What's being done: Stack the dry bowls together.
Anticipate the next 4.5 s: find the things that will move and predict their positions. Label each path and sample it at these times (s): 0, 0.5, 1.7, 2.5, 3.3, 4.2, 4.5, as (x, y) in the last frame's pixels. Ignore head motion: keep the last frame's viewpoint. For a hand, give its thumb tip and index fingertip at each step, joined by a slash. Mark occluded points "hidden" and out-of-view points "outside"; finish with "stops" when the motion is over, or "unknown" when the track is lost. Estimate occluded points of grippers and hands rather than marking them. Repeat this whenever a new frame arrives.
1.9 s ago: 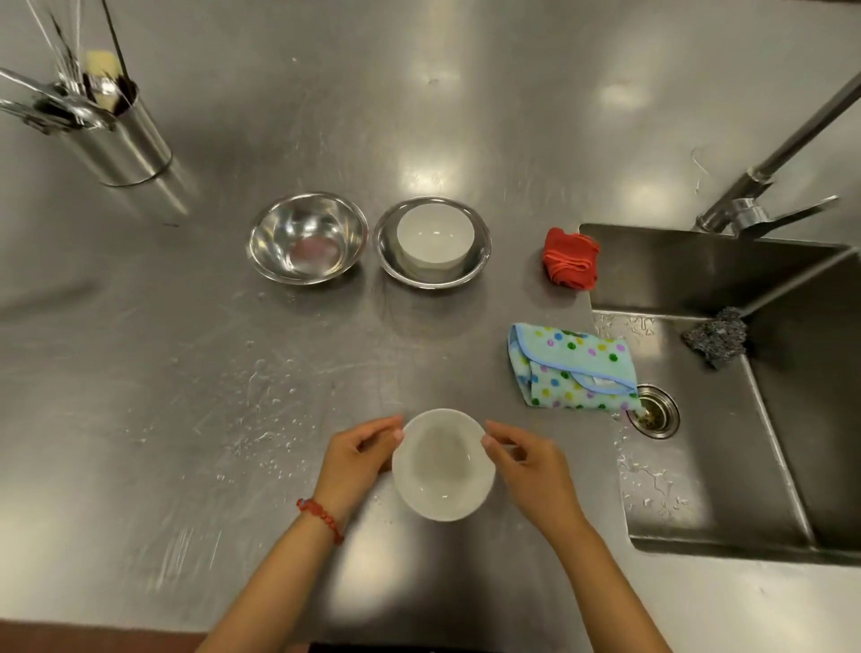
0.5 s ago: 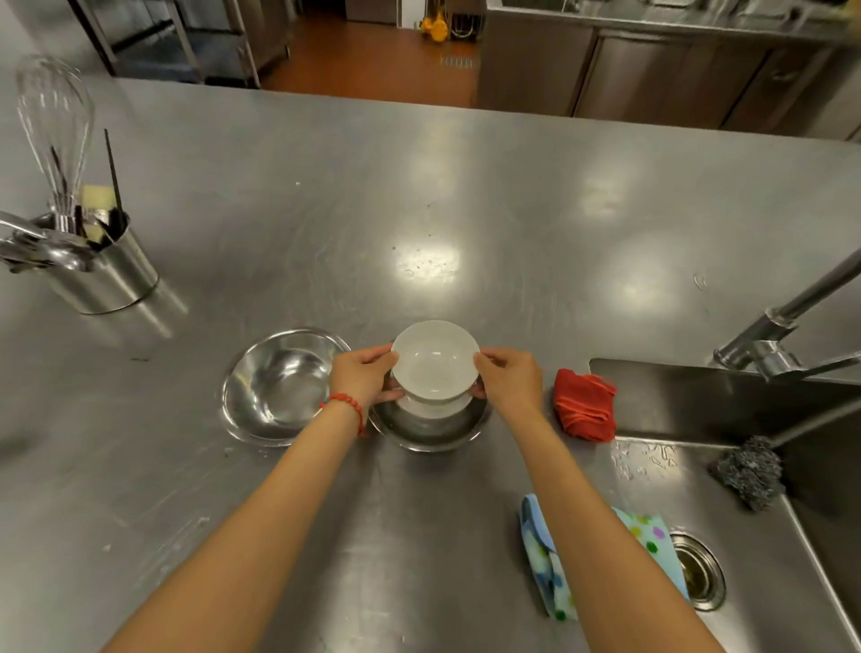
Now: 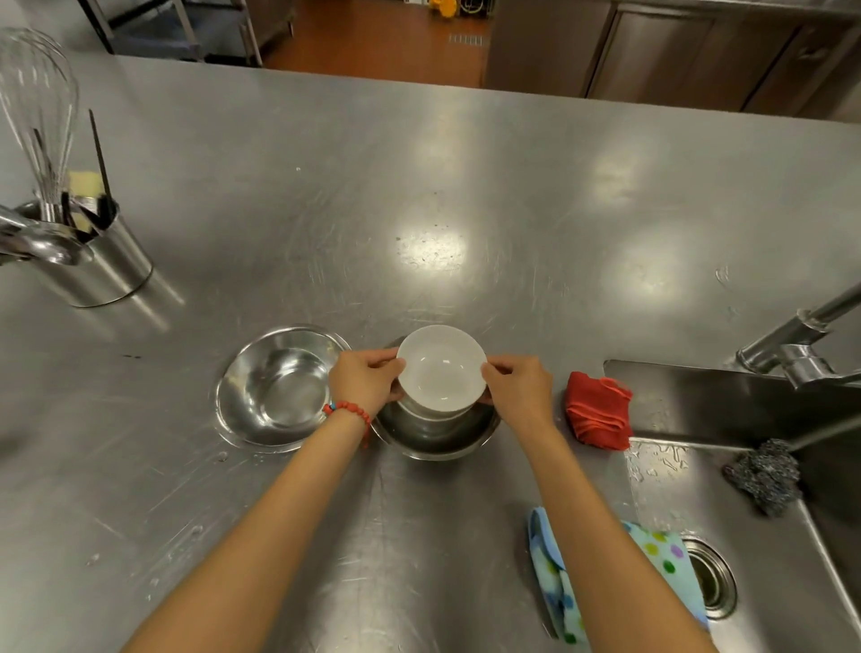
white ceramic bowl: (441, 368) (440, 376) (440, 376) (296, 350) (290, 363) (261, 362) (187, 379)
steel bowl holding white bowls: (437, 420) (437, 420) (443, 415) (288, 392) (283, 399) (261, 402) (190, 417)
left hand: (400, 361)/(397, 350) (365, 378)/(363, 367) (383, 423)/(381, 414) (218, 400)/(220, 394) (221, 405)/(214, 402) (182, 408)/(172, 405) (109, 424)/(103, 422)
right hand: (488, 369)/(478, 376) (508, 373)/(510, 375) (512, 402)/(503, 410) (370, 378)/(365, 398) (347, 387)/(352, 385) (333, 387)/(336, 401) (264, 400)/(257, 413)

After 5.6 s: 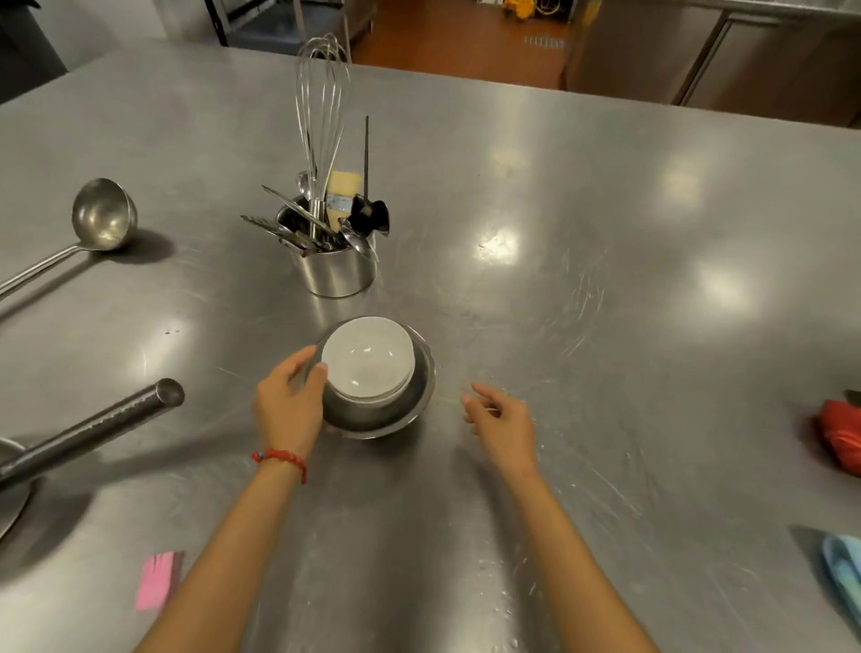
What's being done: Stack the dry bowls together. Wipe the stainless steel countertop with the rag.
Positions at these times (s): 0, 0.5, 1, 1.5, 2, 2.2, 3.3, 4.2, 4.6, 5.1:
blue polka-dot rag: (845, 572) (845, 572) (841, 586) (824, 573) (799, 563) (777, 555) (546, 628) (499, 445) (488, 373) (397, 533)
left hand: (321, 364)/(312, 349) (669, 523)/(649, 491) (829, 632)/(745, 625) (842, 649)/(736, 603) outside/(743, 622) (782, 652)/(760, 587) outside outside outside outside
right hand: (464, 396)/(471, 382) (778, 542)/(780, 514) outside outside outside (858, 565)/outside outside/(575, 602) (499, 477)/(506, 435) (488, 396)/(494, 362) (404, 596)/(394, 537)

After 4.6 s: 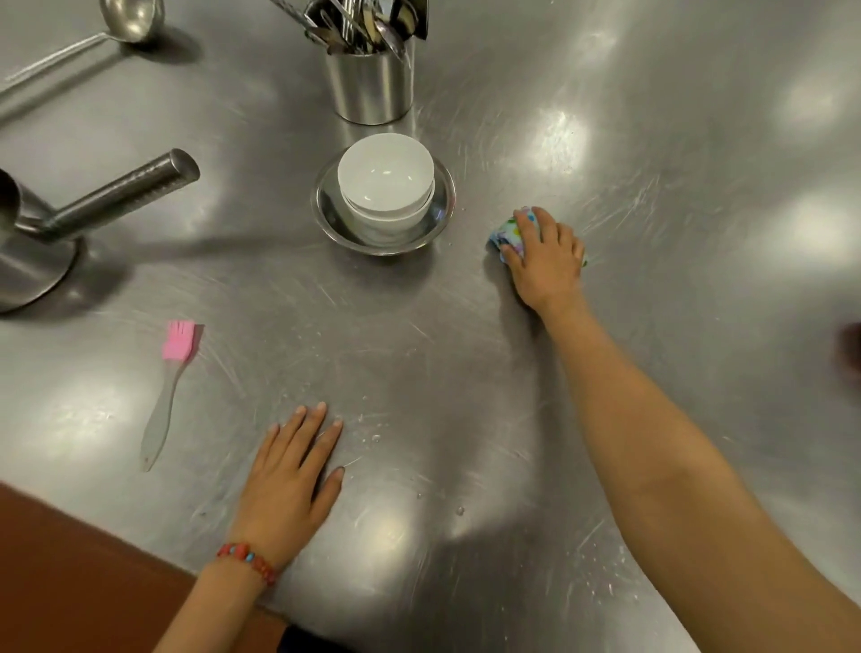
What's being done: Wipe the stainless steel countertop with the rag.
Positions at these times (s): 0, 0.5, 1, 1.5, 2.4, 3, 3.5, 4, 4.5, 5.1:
blue polka-dot rag: (515, 236) (391, 368) (306, 498) (271, 407) (384, 469) (419, 558) (667, 545) outside outside (757, 595)
left hand: (346, 453)/(330, 431) (308, 459)/(290, 439) (238, 488)/(240, 480) (196, 515)/(200, 495) (271, 520)/(269, 493) (332, 538)/(328, 489) (475, 589)/(465, 531) (483, 585)/(471, 521) (640, 636)/(610, 555) (636, 616)/(600, 559)
right hand: (508, 245)/(522, 213) (392, 398)/(390, 349) (299, 530)/(290, 473) (270, 437)/(272, 388) (373, 510)/(390, 455) (411, 600)/(430, 539) (643, 556)/(687, 528) outside/(709, 645) outside (741, 621)/(778, 580)

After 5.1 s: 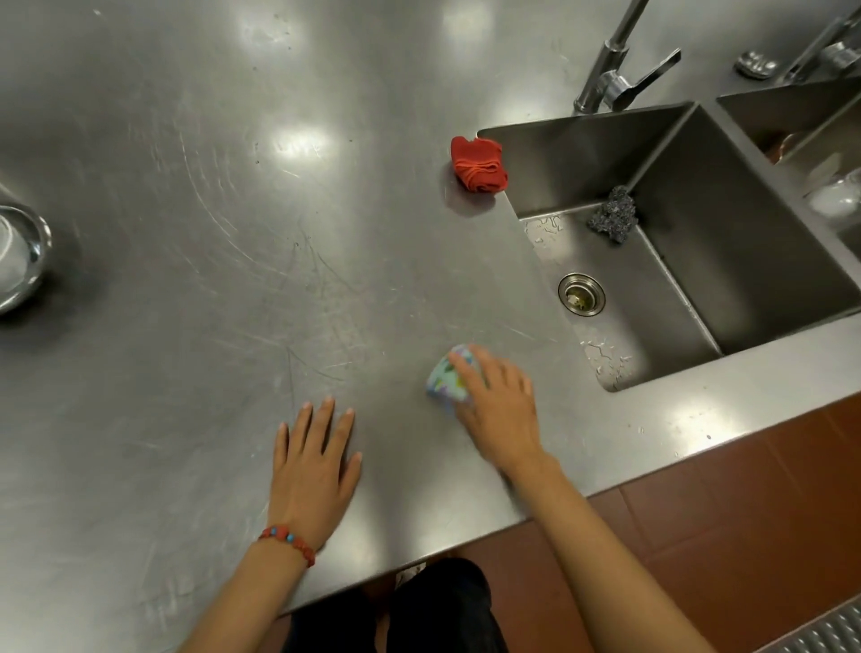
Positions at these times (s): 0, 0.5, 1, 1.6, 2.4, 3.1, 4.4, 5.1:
blue polka-dot rag: (453, 376) (396, 375) (361, 270) (430, 227) (382, 343) (375, 431) (439, 447) (460, 400)
left hand: (361, 449)/(347, 431) (345, 398)/(324, 395) (337, 395)/(322, 396) (341, 375)/(326, 383) (345, 358)/(331, 367) (330, 433)/(321, 439) (399, 451)/(377, 426) (410, 407)/(400, 380)
right hand: (455, 399)/(459, 357) (400, 396)/(391, 356) (364, 291)/(356, 256) (430, 240)/(431, 209) (390, 373)/(380, 325) (383, 461)/(377, 416) (465, 377)/(482, 404) (487, 369)/(489, 365)

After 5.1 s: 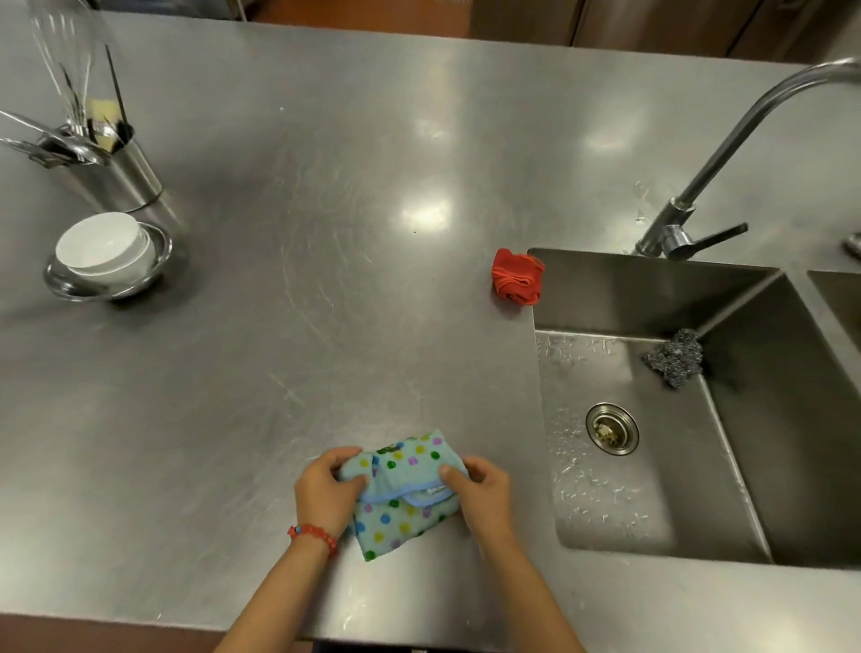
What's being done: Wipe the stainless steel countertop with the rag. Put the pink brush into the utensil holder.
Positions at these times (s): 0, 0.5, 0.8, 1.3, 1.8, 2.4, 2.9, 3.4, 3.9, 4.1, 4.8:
blue polka-dot rag: (404, 491) (472, 416) (494, 362) (512, 347) (512, 347) (512, 347) (512, 347) (512, 347) (512, 347) (512, 347) hidden
pink silicone brush: hidden hidden hidden hidden outside outside outside outside outside outside (13, 107)
left hand: (360, 480)/(361, 451) (441, 385)/(435, 370) (467, 331)/(459, 318) (407, 384)/(399, 366) (99, 512)/(115, 502) outside outside outside outside outside outside/(14, 336)
right hand: (442, 471)/(441, 468) (516, 409)/(521, 403) (537, 354)/(543, 350) (502, 393)/(512, 371) (235, 497)/(238, 463) outside outside outside outside outside (17, 90)/(17, 85)

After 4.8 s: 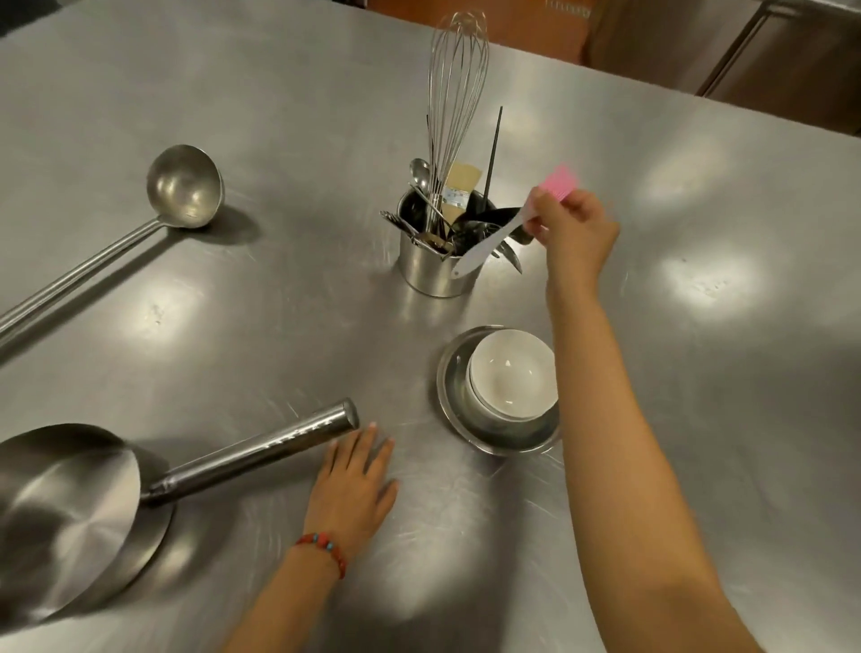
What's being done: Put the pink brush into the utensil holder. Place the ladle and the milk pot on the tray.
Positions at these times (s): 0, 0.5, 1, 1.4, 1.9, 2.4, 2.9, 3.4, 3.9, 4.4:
pink silicone brush: (518, 219) (488, 179) (478, 212) stops
steel milk pot with long handle: (67, 522) (67, 522) (67, 522) (67, 522) (67, 522) (67, 522) (66, 524) (56, 478) (93, 449) (81, 387)
left hand: (393, 485)/(380, 465) (395, 486)/(382, 470) (391, 510)/(382, 461) (373, 531)/(369, 474) (144, 652)/(160, 581) outside outside outside outside outside
right hand: (533, 199)/(541, 197) (497, 157)/(507, 161) (483, 194)/(498, 183) (474, 305)/(479, 291) (291, 505)/(295, 487) (260, 450)/(275, 426) (262, 427)/(273, 398) (208, 597)/(253, 547) outside outside

